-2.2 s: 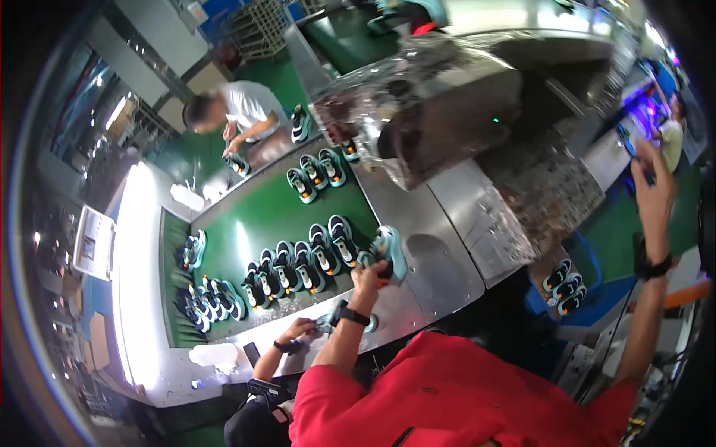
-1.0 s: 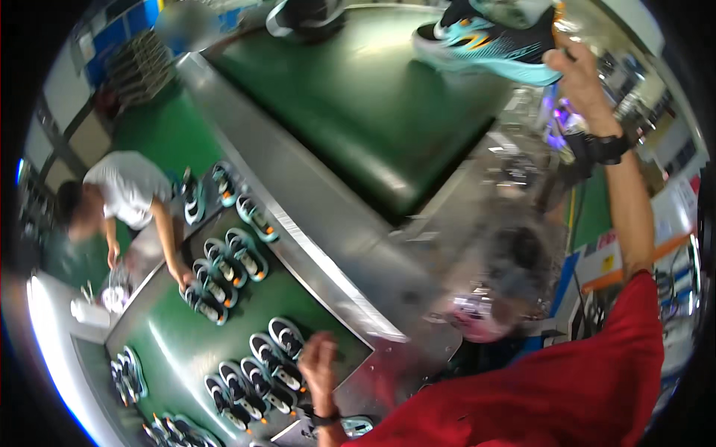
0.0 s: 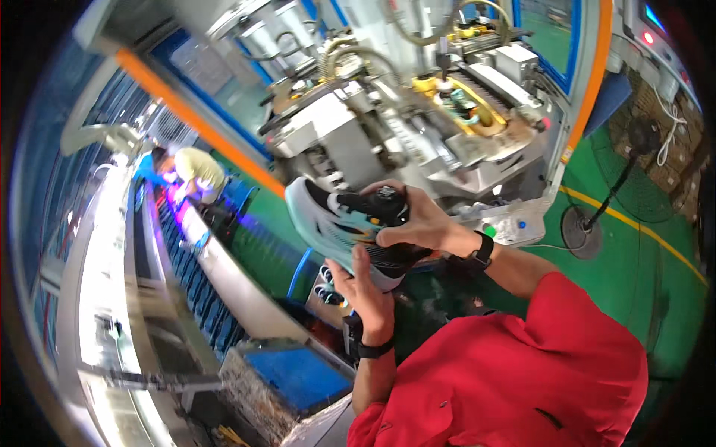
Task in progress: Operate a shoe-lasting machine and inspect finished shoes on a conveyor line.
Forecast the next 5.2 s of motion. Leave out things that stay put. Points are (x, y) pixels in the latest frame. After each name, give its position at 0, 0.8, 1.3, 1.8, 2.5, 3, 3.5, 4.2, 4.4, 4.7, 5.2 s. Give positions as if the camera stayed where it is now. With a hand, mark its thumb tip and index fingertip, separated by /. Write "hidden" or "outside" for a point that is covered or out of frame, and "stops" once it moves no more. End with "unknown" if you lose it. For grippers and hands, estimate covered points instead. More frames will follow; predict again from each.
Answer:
black and turquoise sneaker: (352, 229) (535, 137) (429, 117) (405, 112) (412, 129) hidden hidden hidden hidden hidden hidden
black and turquoise sneaker: (461, 105) (418, 110) (386, 152) (339, 308) (389, 433) outside outside outside stops
black and turquoise sneaker: hidden hidden hidden hidden hidden hidden hidden outside (157, 436) (270, 339) (438, 185)
left hand: (356, 248)/(342, 235) (428, 131)/(408, 125) (391, 202)/(387, 196) (370, 339)/(352, 337) (401, 428)/(401, 428) outside outside outside outside/(267, 420) (252, 366)/(272, 327) (436, 198)/(427, 190)
right hand: (382, 239)/(366, 196) (546, 142)/(553, 127) (430, 105)/(439, 100) (403, 140)/(401, 126) (371, 241)/(367, 238) (152, 438)/outside unknown

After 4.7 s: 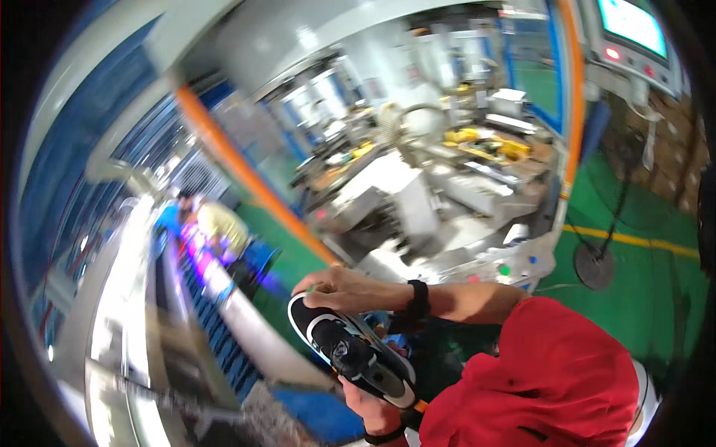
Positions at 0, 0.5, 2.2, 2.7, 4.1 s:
black and turquoise sneaker: (352, 352) (479, 215) (450, 175) (450, 175) hidden
black and turquoise sneaker: hidden (480, 150) (416, 334) (453, 417) outside
left hand: (339, 375)/(356, 337) (482, 222)/(471, 220) (437, 358)/(430, 360) (461, 419)/(460, 419) outside
right hand: (313, 305)/(306, 297) (500, 221)/(499, 200) (449, 232)/(446, 230) (448, 279)/(444, 279) (278, 380)/(286, 374)

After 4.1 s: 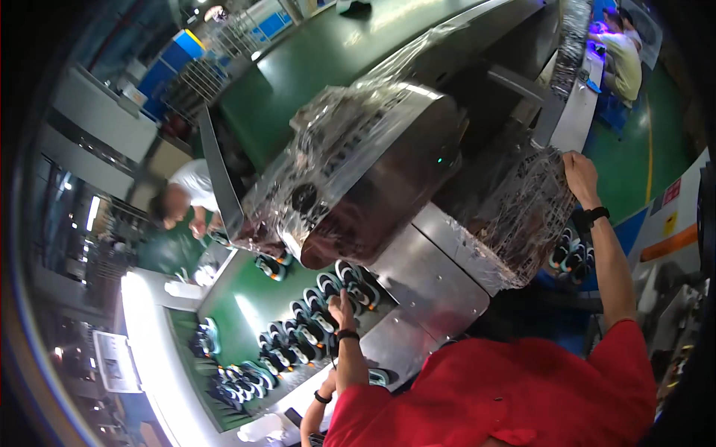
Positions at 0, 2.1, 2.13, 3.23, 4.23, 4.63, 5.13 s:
black and turquoise sneaker: hidden (549, 174) (555, 181) (525, 180) (521, 188) (525, 187) (519, 188)
left hand: (341, 290)/(344, 296) (518, 232)/(513, 158) (523, 240)/(519, 170) (512, 212)/(494, 168) (521, 221)/(500, 179) (523, 218)/(503, 180) (523, 218)/(505, 185)
right hand: (564, 154)/(568, 163) (579, 191)/(577, 136) (582, 200)/(575, 141) (528, 182)/(535, 154) (529, 179)/(542, 143) (532, 190)/(541, 152) (533, 185)/(539, 146)

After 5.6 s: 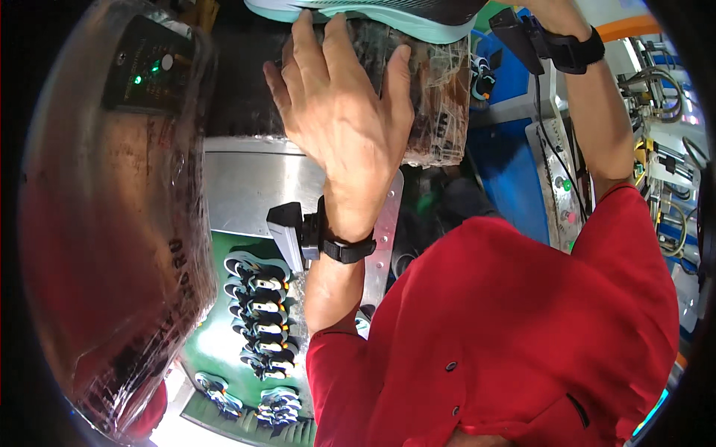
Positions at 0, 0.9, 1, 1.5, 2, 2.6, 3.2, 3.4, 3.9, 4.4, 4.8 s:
black and turquoise sneaker: (364, 13) (386, 12) (383, 3) (360, 17) (364, 11) (356, 11) (329, 3) outside (631, 175) (645, 260) (631, 279)
left hand: (409, 48)/(343, 17) (342, 59)/(300, 43) (328, 47)/(285, 33) (323, 58)/(289, 46) (315, 59)/(286, 47) (321, 64)/(302, 48) (332, 57)/(309, 46) (321, 53)/(283, 47) (619, 163)/(598, 110) (648, 209)/(644, 182) (624, 170)/(625, 151)
right hand: outside outside outside outside outside outside (337, 1)/outside outside (626, 200)/(629, 165) (642, 271)/(644, 270) (631, 289)/(631, 293)

